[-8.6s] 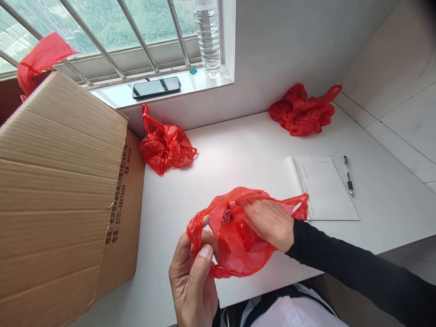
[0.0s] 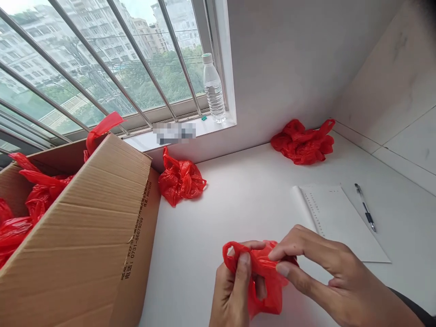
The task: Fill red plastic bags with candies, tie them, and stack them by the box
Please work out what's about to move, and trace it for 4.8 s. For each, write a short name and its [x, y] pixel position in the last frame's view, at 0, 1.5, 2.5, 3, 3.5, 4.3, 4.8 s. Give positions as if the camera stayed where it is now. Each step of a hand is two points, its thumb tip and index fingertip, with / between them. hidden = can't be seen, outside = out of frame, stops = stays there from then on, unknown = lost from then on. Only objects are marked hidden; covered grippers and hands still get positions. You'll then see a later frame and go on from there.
red plastic bag of candies: [264, 280] [269, 270] [236, 241] [208, 185] [214, 172] stops
left hand: [247, 249]/[259, 250] [255, 271]/[260, 249] [220, 234]/[218, 221] [204, 173]/[197, 165] [216, 173]/[210, 162] [216, 200]/[214, 187] unknown
right hand: [281, 269]/[271, 267] [272, 240]/[270, 243] [245, 242]/[239, 230] [241, 223]/[239, 213] [243, 221]/[239, 218] [253, 196]/[248, 194] [304, 146]/[307, 145]

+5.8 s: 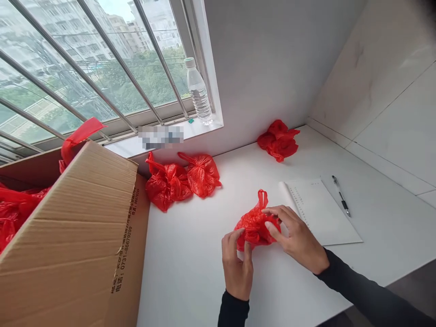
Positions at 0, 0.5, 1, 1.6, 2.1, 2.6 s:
red plastic bag of candies: [257, 227] [258, 240] [257, 238] [252, 239] [246, 240] [250, 243]
left hand: [246, 241]/[246, 231] [236, 246]/[233, 230] [229, 239]/[225, 229] [215, 237]/[221, 237] [238, 242]/[223, 229] [222, 249]/[212, 245]
right hand: [268, 225]/[261, 217] [280, 221]/[276, 216] [284, 226]/[277, 215] [284, 236]/[279, 208] [265, 251]/[248, 243] [294, 227]/[283, 214]

